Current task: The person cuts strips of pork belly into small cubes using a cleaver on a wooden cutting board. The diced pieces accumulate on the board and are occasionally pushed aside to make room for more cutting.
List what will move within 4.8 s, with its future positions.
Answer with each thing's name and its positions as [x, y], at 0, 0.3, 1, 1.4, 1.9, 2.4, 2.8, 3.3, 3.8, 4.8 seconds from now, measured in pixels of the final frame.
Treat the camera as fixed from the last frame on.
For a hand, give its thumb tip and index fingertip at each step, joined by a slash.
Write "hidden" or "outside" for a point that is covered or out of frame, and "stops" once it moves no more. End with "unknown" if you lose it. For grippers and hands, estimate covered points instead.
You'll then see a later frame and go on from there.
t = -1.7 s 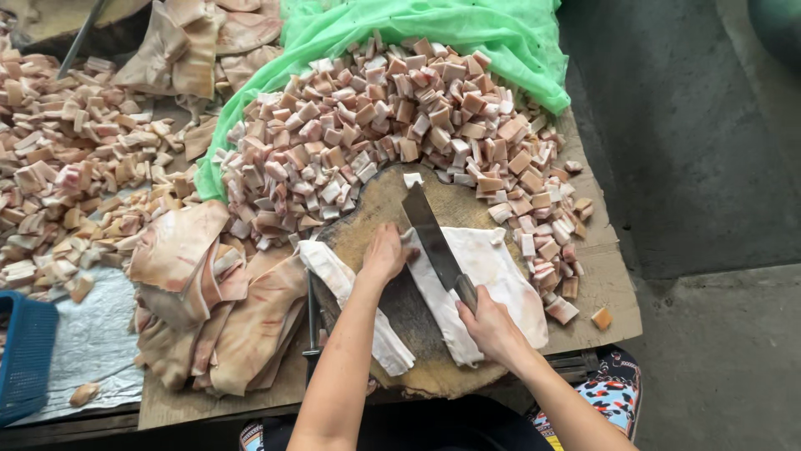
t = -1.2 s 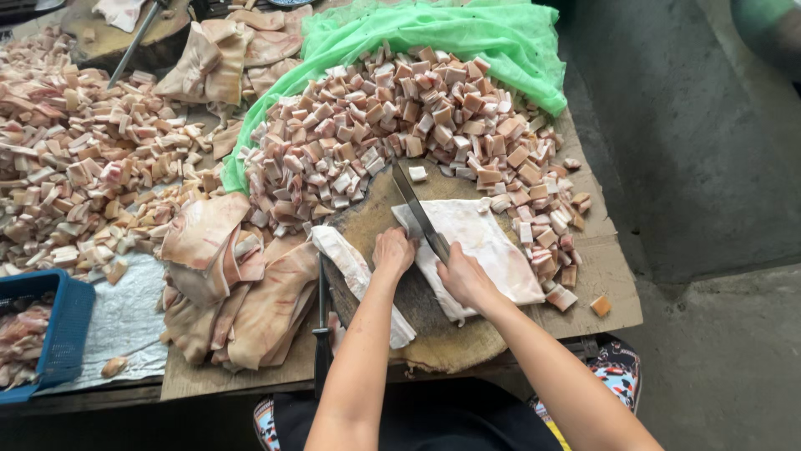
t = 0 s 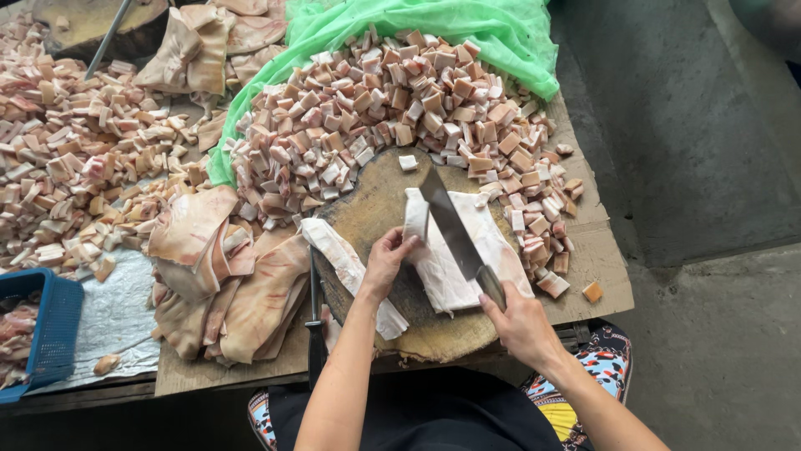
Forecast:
steel cleaver: [456, 234] [478, 188] [428, 214] [488, 212] [454, 260] [509, 236] [525, 242] [489, 241] [435, 233] [423, 218]
white pork belly slab: [461, 251] [462, 257] [462, 257] [462, 257] [462, 257] [462, 257] [476, 241] [449, 256] [464, 241] [464, 241]
tan-skinned pork belly strip: [421, 244] [409, 245] [404, 281] [411, 282] [366, 278] [376, 246] stops
left hand: [416, 241]/[415, 230] [405, 250]/[401, 233] [396, 291]/[395, 276] [404, 289]/[404, 276] [343, 280]/[341, 256] [401, 241]/[391, 220] [439, 251]/[425, 232] [424, 263]/[413, 252] [386, 227]/[370, 207] [418, 233]/[404, 226]
right hand: [479, 294]/[491, 294] [481, 291]/[496, 272] [446, 259]/[459, 256] [495, 319]/[509, 300] [478, 326]/[490, 312] [520, 280]/[532, 267] [544, 297]/[556, 285] [511, 297]/[522, 283] [450, 287]/[466, 280] [443, 269]/[459, 267]

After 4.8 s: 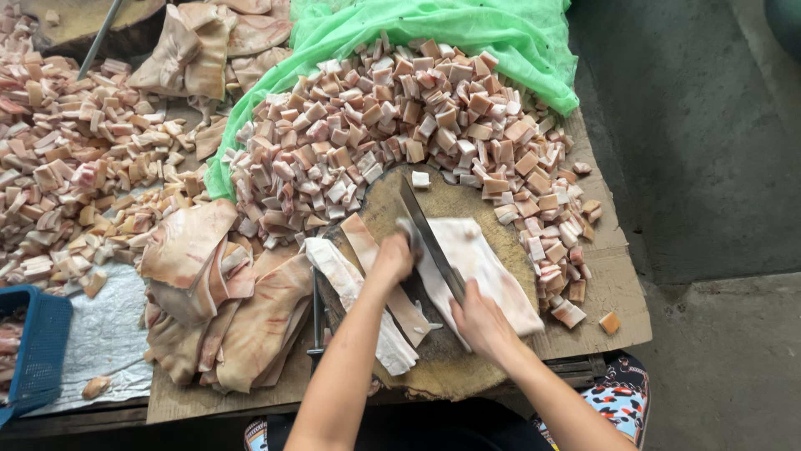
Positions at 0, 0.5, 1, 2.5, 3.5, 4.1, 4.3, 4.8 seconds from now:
steel cleaver: [432, 241] [406, 192] [447, 215] [458, 256] [517, 246] [467, 245] [622, 151] [433, 241]
white pork belly slab: [479, 272] [479, 272] [479, 272] [479, 272] [479, 272] [453, 299] [463, 286] [463, 286]
white pork belly strip: [432, 273] [430, 277] [439, 277] [439, 354] [383, 316] [373, 294] stops
left hand: [423, 249]/[408, 241] [423, 253]/[411, 255] [424, 230]/[415, 219] [416, 351]/[423, 332] [366, 255]/[333, 220] [429, 297]/[401, 258] [382, 272]/[352, 239] [415, 244]/[403, 234]
right hand: [453, 298]/[468, 294] [429, 246]/[444, 243] [477, 283]/[485, 279] [489, 328]/[499, 321] [539, 308]/[552, 301] [510, 334]/[521, 324] [518, 327]/[524, 322] [456, 300]/[472, 292]

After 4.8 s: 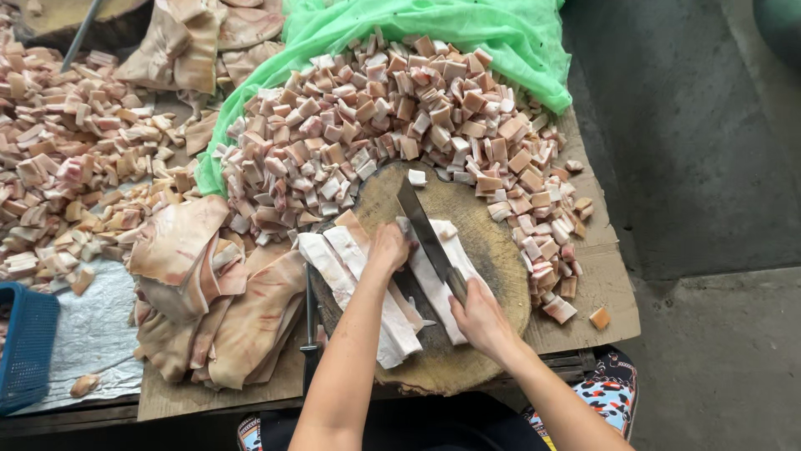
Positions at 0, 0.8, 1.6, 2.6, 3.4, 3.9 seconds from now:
steel cleaver: [428, 238] [529, 187] [490, 217] [593, 145] [437, 196] [500, 271]
white pork belly slab: [451, 269] [451, 269] [451, 269] [451, 269] [490, 284] [460, 255]
white pork belly strip: [427, 276] [423, 269] [434, 342] [365, 298] stops
left hand: [411, 242]/[398, 232] [409, 259]/[407, 252] [423, 361]/[426, 339] [338, 260]/[305, 230] [444, 264]/[437, 244] [413, 230]/[411, 223]
right hand: [450, 296]/[466, 288] [520, 333]/[529, 314] [519, 349]/[529, 330] [523, 290]/[530, 289] [450, 254]/[467, 249] [514, 347]/[525, 347]

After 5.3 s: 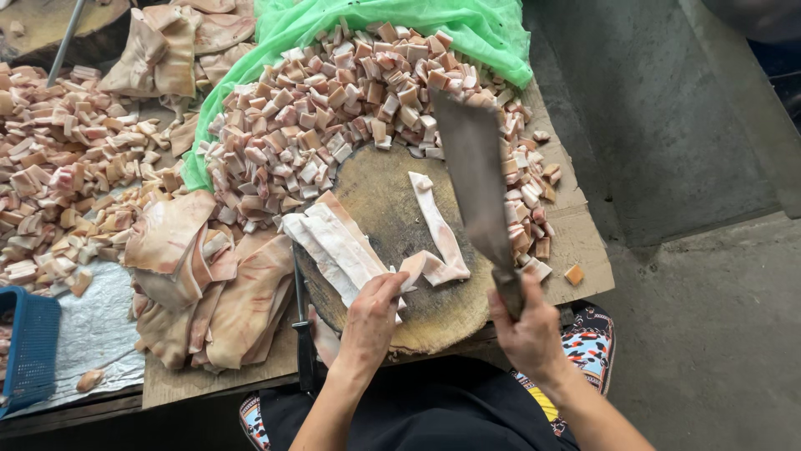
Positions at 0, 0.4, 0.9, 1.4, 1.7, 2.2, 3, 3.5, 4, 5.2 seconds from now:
steel cleaver: [478, 188] [443, 252] [405, 273] [440, 252] [498, 249] [494, 255] [500, 255] [505, 250] [508, 244] [456, 238]
white pork belly slab: [438, 227] [438, 227] [438, 227] [438, 227] [438, 227] [438, 227] [438, 227] [452, 232] [451, 274] [433, 275]
white pork belly strip: [325, 264] [325, 264] [325, 264] [325, 264] [325, 264] [326, 273] [311, 256] stops
pinkish pork belly strip: [419, 268] [400, 298] [334, 284] hidden hidden hidden hidden hidden hidden [306, 272]
left hand: [397, 295]/[404, 270] [370, 304]/[379, 273] [341, 273]/[302, 251] [330, 249]/[315, 229] [352, 266]/[336, 245] [418, 281]/[408, 277] [413, 183]/[398, 165] [442, 205]/[439, 187] [415, 272]/[403, 266] [391, 306]/[383, 298]
right hand: [488, 295]/[499, 284] [470, 312]/[484, 302] [434, 324]/[447, 312] [479, 328]/[486, 312] [514, 311]/[533, 293] [514, 325]/[528, 307] [519, 326]/[535, 318] [518, 320]/[530, 311] [516, 313]/[525, 306] [495, 297]/[507, 285]

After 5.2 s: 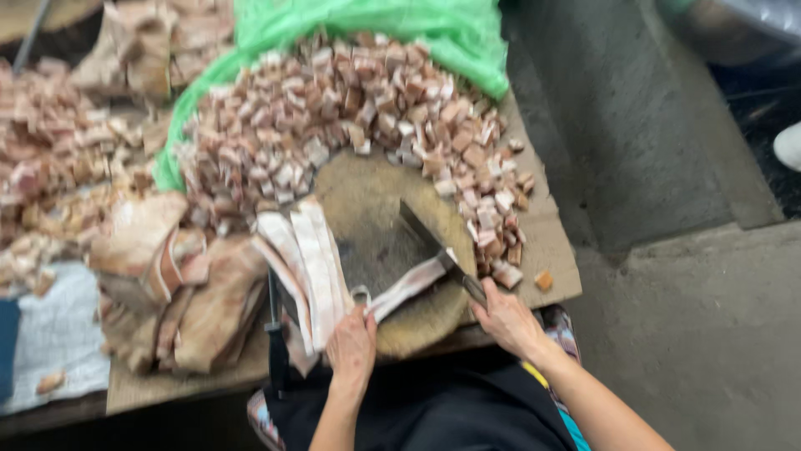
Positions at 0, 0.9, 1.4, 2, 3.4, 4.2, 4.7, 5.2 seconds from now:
steel cleaver: [436, 247] [441, 244] [431, 257] [421, 262] [423, 261] [421, 269] [444, 208] [435, 209]
white pork belly slab: [411, 284] [411, 305] [417, 291] [409, 294] [410, 291] [405, 292] [418, 289] [417, 296]
left hand: [371, 315]/[364, 307] [377, 325]/[369, 317] [381, 316]/[373, 310] [385, 314]/[376, 310] [393, 307]/[385, 296] [386, 309]/[380, 300] [404, 305]/[397, 292] [406, 308]/[399, 298]
right hand: [474, 304]/[485, 292] [471, 297]/[483, 290] [463, 312]/[477, 303] [455, 316]/[470, 305] [461, 323]/[473, 309] [457, 323]/[470, 310] [472, 309]/[484, 297] [477, 308]/[484, 297]

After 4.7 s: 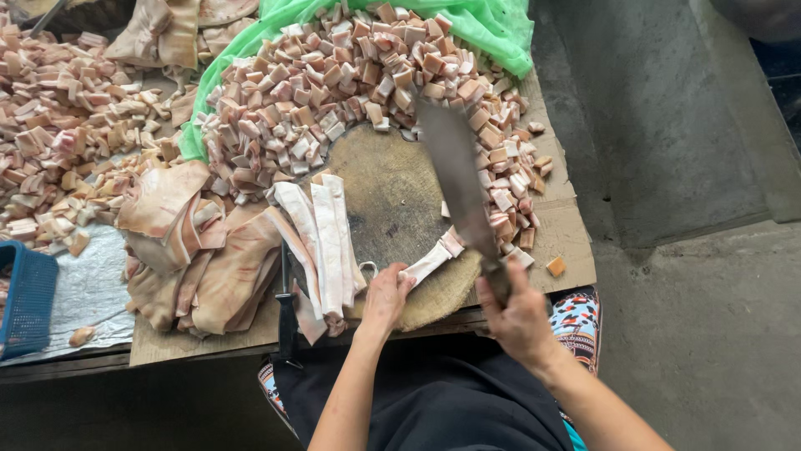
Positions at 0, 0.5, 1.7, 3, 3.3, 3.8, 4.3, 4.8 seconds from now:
steel cleaver: [459, 182] [450, 182] [426, 188] [494, 220] [472, 250] [483, 241] [484, 235] [460, 255]
white pork belly strip: [328, 247] [328, 247] [328, 247] [328, 247] [328, 247] [322, 244] [436, 269] [424, 283]
left hand: [412, 280]/[406, 268] [413, 284]/[408, 273] [410, 271]/[400, 254] [426, 200]/[408, 164] [355, 274]/[322, 253] [332, 251]/[322, 243] [400, 283]/[397, 282] [390, 303]/[383, 302]
right hand: [480, 285]/[493, 275] [484, 284]/[493, 275] [472, 290]/[481, 280] [516, 293]/[524, 296] [502, 313]/[516, 296] [508, 315]/[522, 298] [505, 300]/[513, 293] [494, 318]/[510, 308]

